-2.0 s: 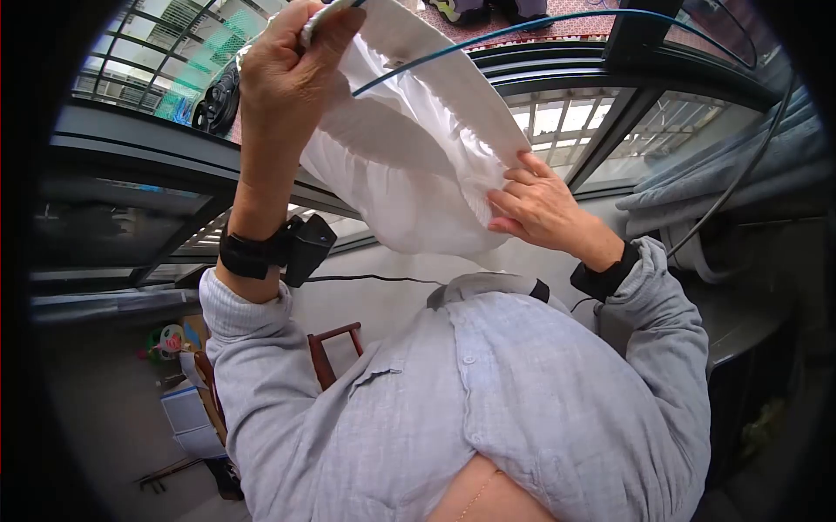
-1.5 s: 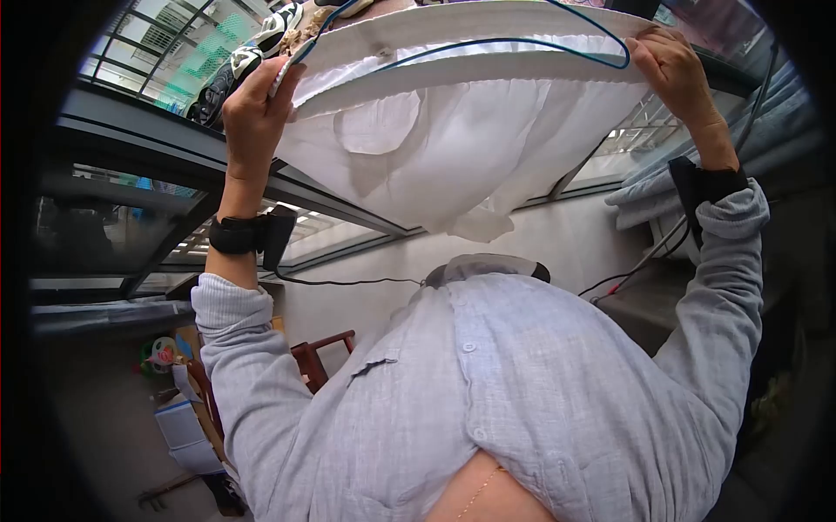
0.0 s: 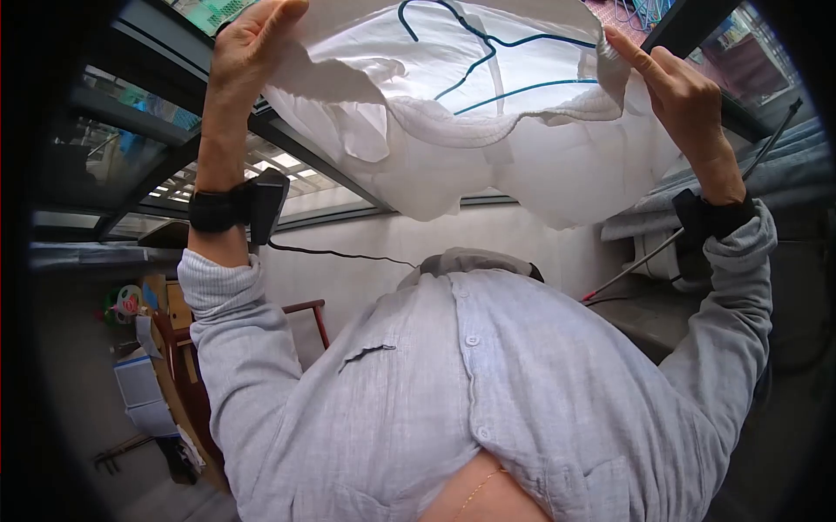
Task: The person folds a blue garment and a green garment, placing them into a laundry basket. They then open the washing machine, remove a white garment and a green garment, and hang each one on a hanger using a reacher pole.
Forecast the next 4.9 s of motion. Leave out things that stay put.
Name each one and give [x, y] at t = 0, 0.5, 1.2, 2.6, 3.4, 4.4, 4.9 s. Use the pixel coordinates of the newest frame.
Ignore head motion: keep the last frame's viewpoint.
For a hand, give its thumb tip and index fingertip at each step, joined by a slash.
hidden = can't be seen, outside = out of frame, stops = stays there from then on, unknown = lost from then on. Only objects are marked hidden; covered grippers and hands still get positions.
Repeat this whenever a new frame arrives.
white trousers: [470, 117] [520, 86] [548, 112] [588, 122] [683, 137] [707, 200] [689, 191]
blue wire hanger: [503, 65] [540, 44] [552, 85] [559, 49] [633, 31] [712, 44] [679, 37]
metal reacher pole with red grip: [679, 235] [679, 235] [679, 235] [679, 235] [748, 181] outside hidden
left hand: [297, 16]/[311, 23] outside [459, 13]/[478, 7] [544, 29]/[536, 35] [650, 17]/[613, 26] unknown
right hand: [638, 63]/[610, 37] [641, 84]/[637, 54] [664, 122]/[649, 92] [651, 130]/[660, 98] [749, 164]/[754, 169] [585, 76]/[586, 62] [609, 7]/outside

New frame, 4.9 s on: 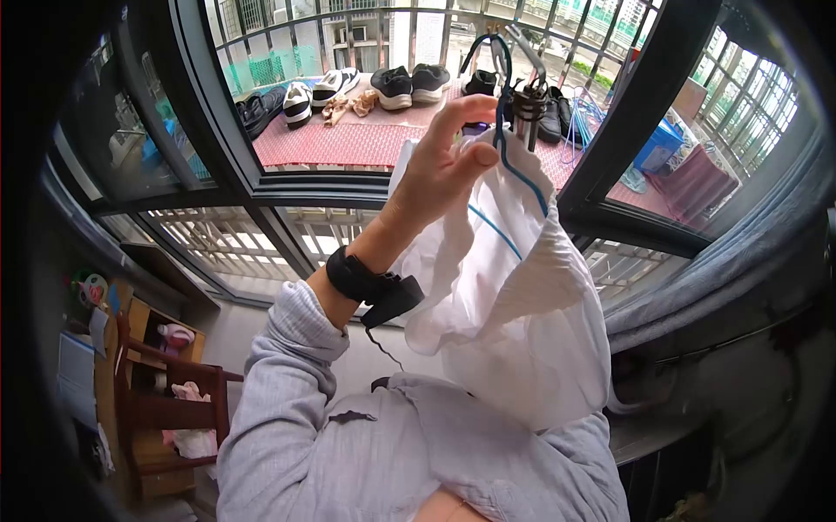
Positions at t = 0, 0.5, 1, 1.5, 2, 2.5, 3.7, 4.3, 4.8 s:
white trousers: [509, 294] [547, 188] [385, 17] outside outside hidden hidden hidden hidden
metal reacher pole with red grip: [528, 124] [502, 55] [486, 21] [635, 62] outside outside [575, 122] [505, 271] [662, 416]
left hand: [489, 150]/[484, 110] [448, 353]/[450, 316] [440, 235]/[459, 227] [605, 23]/[639, 41] [550, 77]/[558, 94] [571, 59]/[586, 65] [599, 88]/[604, 72] [520, 119]/[560, 98] [619, 334]/[634, 300]
right hand: [478, 161]/[483, 148] [511, 79]/[509, 65] [505, 246]/[522, 183] [497, 345]/[502, 354] [533, 221]/[531, 236] [534, 131]/[536, 123] [498, 259]/[502, 268] [491, 374]/[499, 369] [668, 508]/[680, 512]

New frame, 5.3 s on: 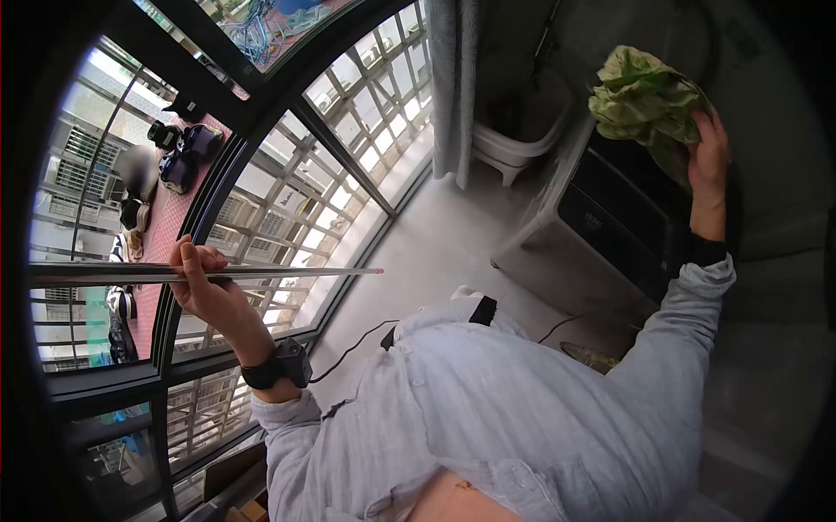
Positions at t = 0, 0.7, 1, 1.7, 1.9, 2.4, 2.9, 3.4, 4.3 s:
metal reacher pole with red grip: [229, 273] [186, 366] [205, 430] [267, 515] stops
green camouflage garment: [644, 102] [263, 240] [230, 272] [226, 311] [224, 304] [226, 259] [223, 276] [219, 291] [227, 271]
left hand: [183, 247]/[189, 239] [231, 343]/[232, 337] [241, 385]/[236, 360] [162, 316]/[171, 299] [158, 327]/[168, 316] [172, 332]/[179, 325] [208, 309]/[207, 296] [160, 328]/[161, 317] [229, 298]/[203, 285]
right hand: [691, 104]/[681, 90] [206, 184]/[220, 170] [167, 276]/[173, 261] [217, 305]/[213, 289] [230, 257]/[226, 253] [193, 223]/[199, 226] [173, 233]/[177, 232] [200, 246]/[202, 236] [152, 274]/[150, 273]

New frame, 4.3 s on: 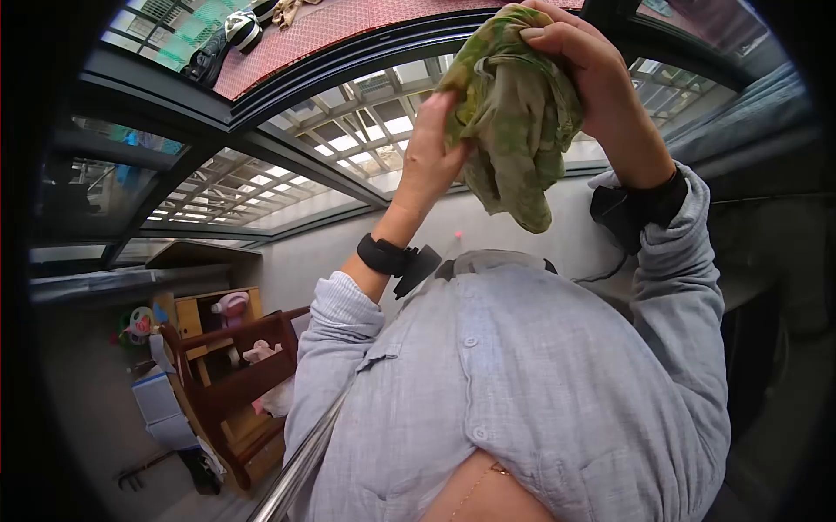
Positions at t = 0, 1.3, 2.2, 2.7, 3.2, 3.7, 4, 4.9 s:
green camouflage garment: [512, 117] [580, 158] [529, 151] [518, 180] [474, 155] [321, 89] [340, 41] [339, 51]
left hand: [465, 135]/[451, 93] [508, 138]/[504, 129] [401, 101]/[420, 83] [506, 164]/[501, 122] [374, 184]/[398, 158] [314, 94]/[330, 67] [326, 47]/[336, 31] [322, 38]/[332, 19]
right hand: [528, 31]/[509, 23] [597, 85]/[587, 79] [630, 132]/[613, 109] [526, 113]/[512, 119] [481, 52]/[469, 42] outside outside outside

